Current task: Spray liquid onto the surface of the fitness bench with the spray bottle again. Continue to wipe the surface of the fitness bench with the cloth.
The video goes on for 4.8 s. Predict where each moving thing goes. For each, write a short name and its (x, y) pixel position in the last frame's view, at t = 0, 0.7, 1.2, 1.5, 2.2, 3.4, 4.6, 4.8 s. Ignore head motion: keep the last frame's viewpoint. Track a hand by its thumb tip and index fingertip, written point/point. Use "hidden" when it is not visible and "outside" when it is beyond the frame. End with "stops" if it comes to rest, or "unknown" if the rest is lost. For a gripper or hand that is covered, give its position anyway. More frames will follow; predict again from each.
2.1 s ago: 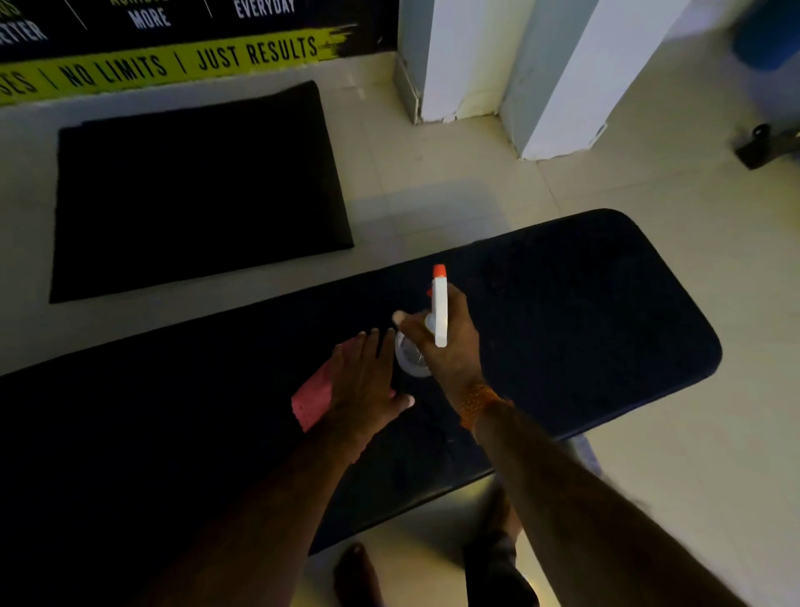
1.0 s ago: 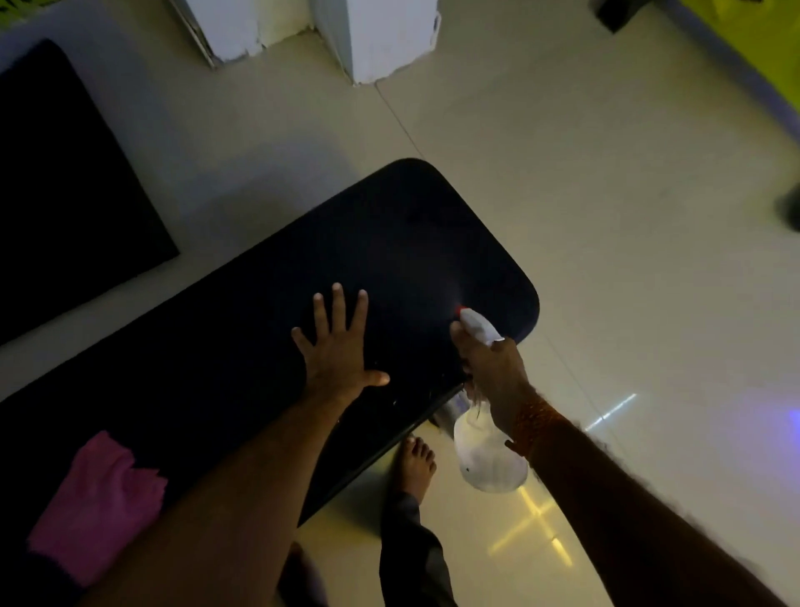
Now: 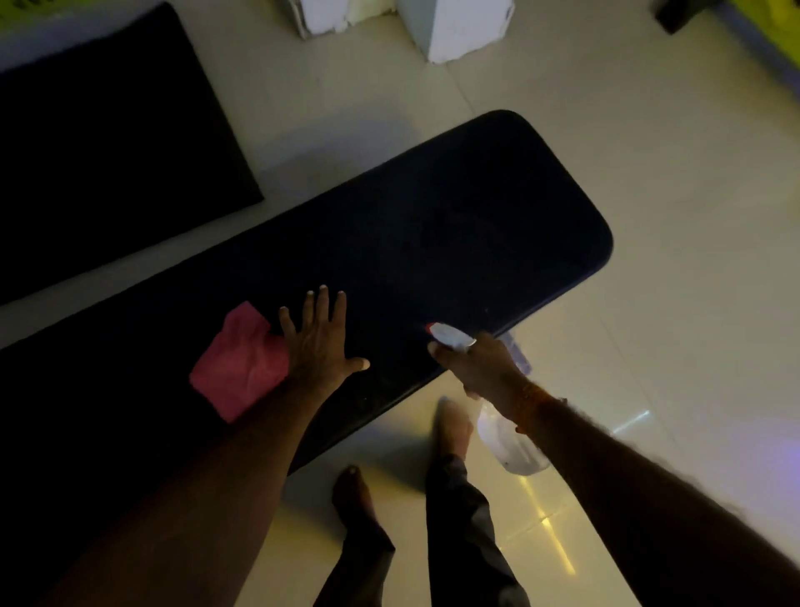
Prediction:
clear spray bottle with white and orange nozzle: (500, 409) (488, 327) (422, 282) (364, 274) (194, 336) (182, 366) stops
pink cloth: (240, 362) (240, 362) (246, 358) (256, 360) (177, 455) (420, 249) (504, 156) (504, 141)
left hand: (369, 361)/(338, 289) (330, 367)/(275, 308) (268, 331)/(209, 317) (256, 338)/(231, 346) (134, 445)/(115, 447) (399, 246)/(383, 230) (486, 224)/(451, 148) (486, 222)/(451, 150)
right hand: (434, 336)/(440, 340) (395, 312)/(409, 308) (336, 240)/(342, 236) (273, 245)/(287, 255) (71, 392)/(80, 334) (440, 223)/(437, 211) (476, 153)/(483, 126) (476, 127)/(487, 104)

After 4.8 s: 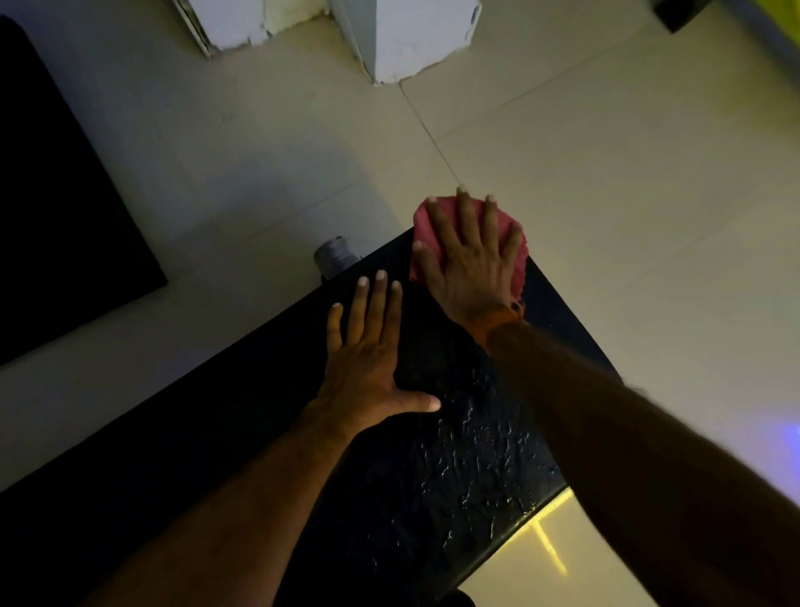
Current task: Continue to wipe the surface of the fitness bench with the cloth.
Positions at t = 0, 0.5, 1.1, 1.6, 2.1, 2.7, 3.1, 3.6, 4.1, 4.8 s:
pink cloth: (470, 248) (487, 267) (546, 350) (572, 395) (579, 428) (480, 463) (450, 411) (393, 331) (359, 288) (356, 368)
left hand: (446, 403)/(389, 284) (447, 404)/(390, 283) (500, 461)/(458, 335) (519, 498)/(489, 364) (508, 506)/(487, 372) (436, 544)/(412, 404) (386, 501)/(340, 370) (362, 477)/(287, 359) (362, 475)/(272, 359) (352, 534)/(258, 422)
right hand: (425, 241)/(441, 199) (458, 274)/(463, 230) (516, 353)/(532, 306) (545, 406)/(564, 360) (559, 441)/(570, 392) (448, 489)/(461, 436) (428, 417)/(429, 365) (360, 346)/(363, 295) (342, 291)/(334, 248) (349, 389)/(329, 343)

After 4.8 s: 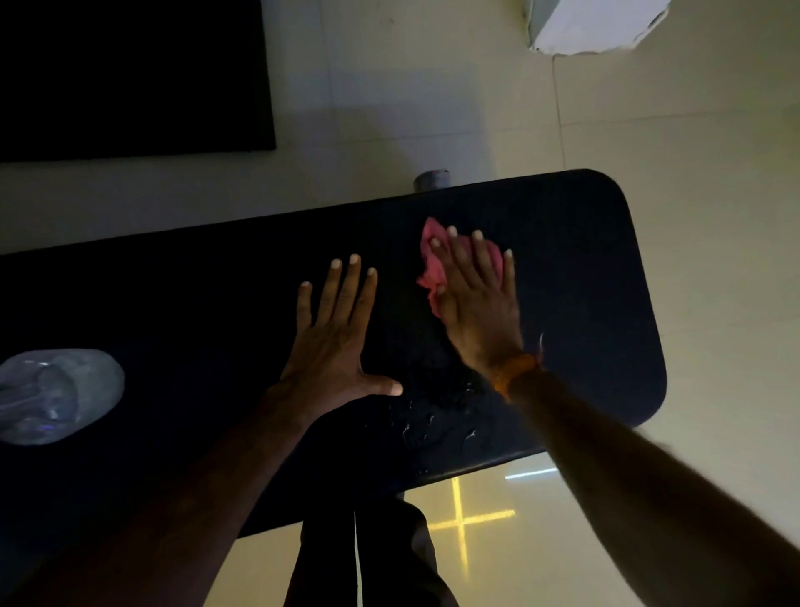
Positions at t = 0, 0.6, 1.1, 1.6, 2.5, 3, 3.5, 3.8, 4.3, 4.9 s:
pink cloth: (460, 265) (499, 364) (429, 447) (396, 413) (349, 318) (329, 229) (288, 235) (284, 328) (275, 321) (263, 343)
left hand: (404, 392)/(366, 271) (407, 453)/(386, 328) (372, 497)/(367, 376) (307, 494)/(284, 369) (288, 386)/(231, 271) (290, 383)/(227, 269) (274, 412)/(184, 325) (248, 390)/(196, 322) (231, 302)/(271, 317) (219, 313)/(248, 291)
right hand: (445, 280)/(447, 235) (486, 374)/(497, 329) (400, 473)/(416, 424) (378, 428)/(395, 385) (341, 331)/(338, 283) (304, 249)/(322, 201) (278, 259)/(269, 215) (279, 352)/(264, 310) (280, 319)/(280, 308) (279, 308)/(269, 311)

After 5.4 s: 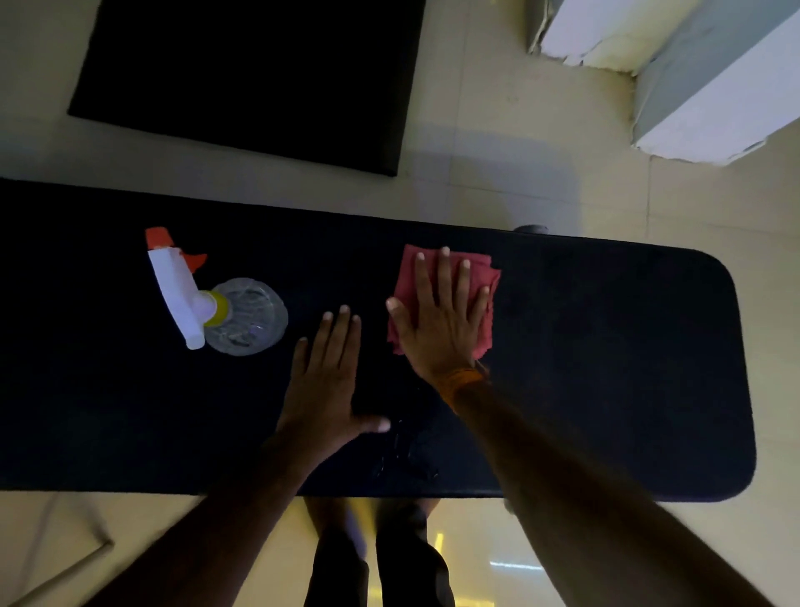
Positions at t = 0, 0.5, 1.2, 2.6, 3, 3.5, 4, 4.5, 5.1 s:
pink cloth: (444, 299) (423, 266) (416, 312) (366, 417) (328, 449) (346, 373) (357, 325) (383, 256) (517, 291)
left hand: (396, 420)/(351, 316) (392, 427)/(349, 319) (374, 451)/(319, 350) (279, 445)/(269, 385) (269, 436)/(262, 382) (275, 431)/(255, 378) (339, 409)/(296, 351) (389, 376)/(333, 322) (452, 373)/(421, 303)
right hand: (392, 299)/(423, 256) (389, 264)/(392, 224) (382, 314)/(373, 273) (329, 422)/(343, 376) (300, 481)/(294, 432) (323, 378)/(310, 336) (333, 344)/(320, 301) (361, 265)/(351, 227) (503, 298)/(499, 258)

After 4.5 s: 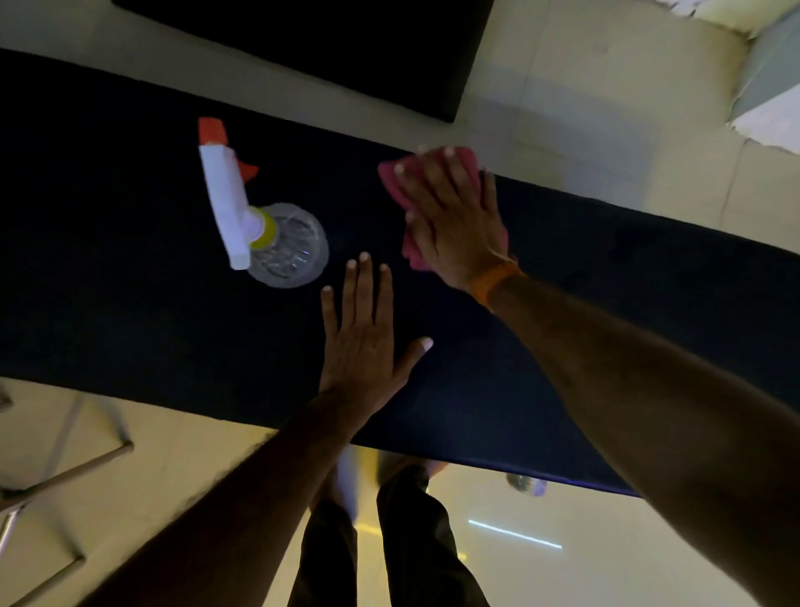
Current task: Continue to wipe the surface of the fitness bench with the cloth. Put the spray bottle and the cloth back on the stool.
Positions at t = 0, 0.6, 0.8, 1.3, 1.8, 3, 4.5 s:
pink cloth: (440, 204) (582, 266) (574, 293) (646, 368) (516, 417) (406, 311) hidden
left hand: (427, 335)/(376, 268) (493, 343)/(473, 262) (520, 353)/(500, 269) (517, 396)/(520, 315) (425, 433)/(436, 357) (307, 338)/(257, 283) unknown
right hand: (415, 209)/(410, 165) (564, 271)/(568, 226) (547, 308)/(558, 263) (619, 367)/(646, 333) (480, 442)/(504, 397) (386, 339)/(394, 295) unknown

